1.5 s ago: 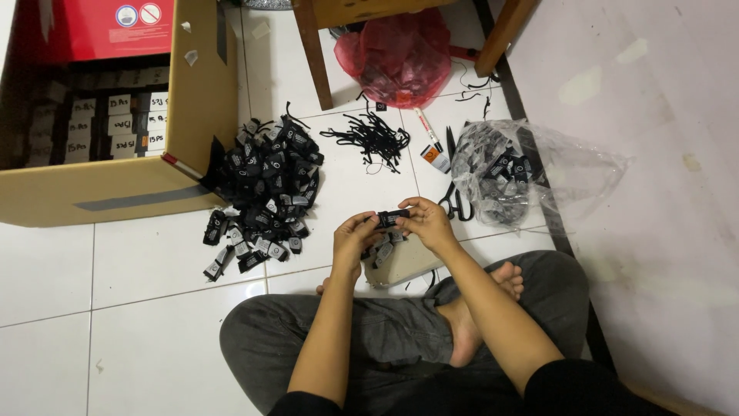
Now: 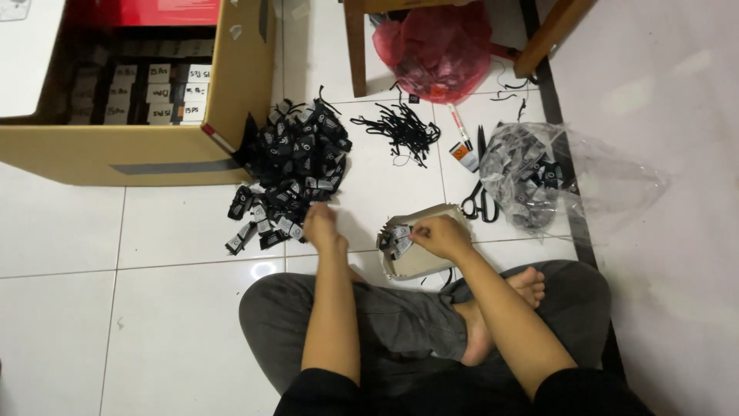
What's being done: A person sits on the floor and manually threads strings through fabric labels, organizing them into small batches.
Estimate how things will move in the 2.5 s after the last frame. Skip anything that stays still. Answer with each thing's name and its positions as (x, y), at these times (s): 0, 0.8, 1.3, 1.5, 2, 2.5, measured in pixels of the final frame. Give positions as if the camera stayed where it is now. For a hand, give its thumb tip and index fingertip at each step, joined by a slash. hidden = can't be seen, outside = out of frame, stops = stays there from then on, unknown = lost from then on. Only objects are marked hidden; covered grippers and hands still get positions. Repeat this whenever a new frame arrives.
black and white fabric label: (403, 236) (410, 233) (386, 206) (385, 206) (398, 211) (411, 231)
black and white fabric label: hidden hidden (409, 232) (407, 234) (420, 224) (431, 225)
left hand: (325, 205)/(323, 205) (408, 222)/(407, 215) (390, 207)/(387, 203) (389, 206)/(386, 202) (399, 211)/(399, 209) (420, 227)/(408, 232)
right hand: (412, 236)/(413, 234) (420, 238)/(415, 231) (417, 243)/(421, 236) (419, 242)/(419, 240) (432, 221)/(425, 219) (425, 227)/(426, 221)

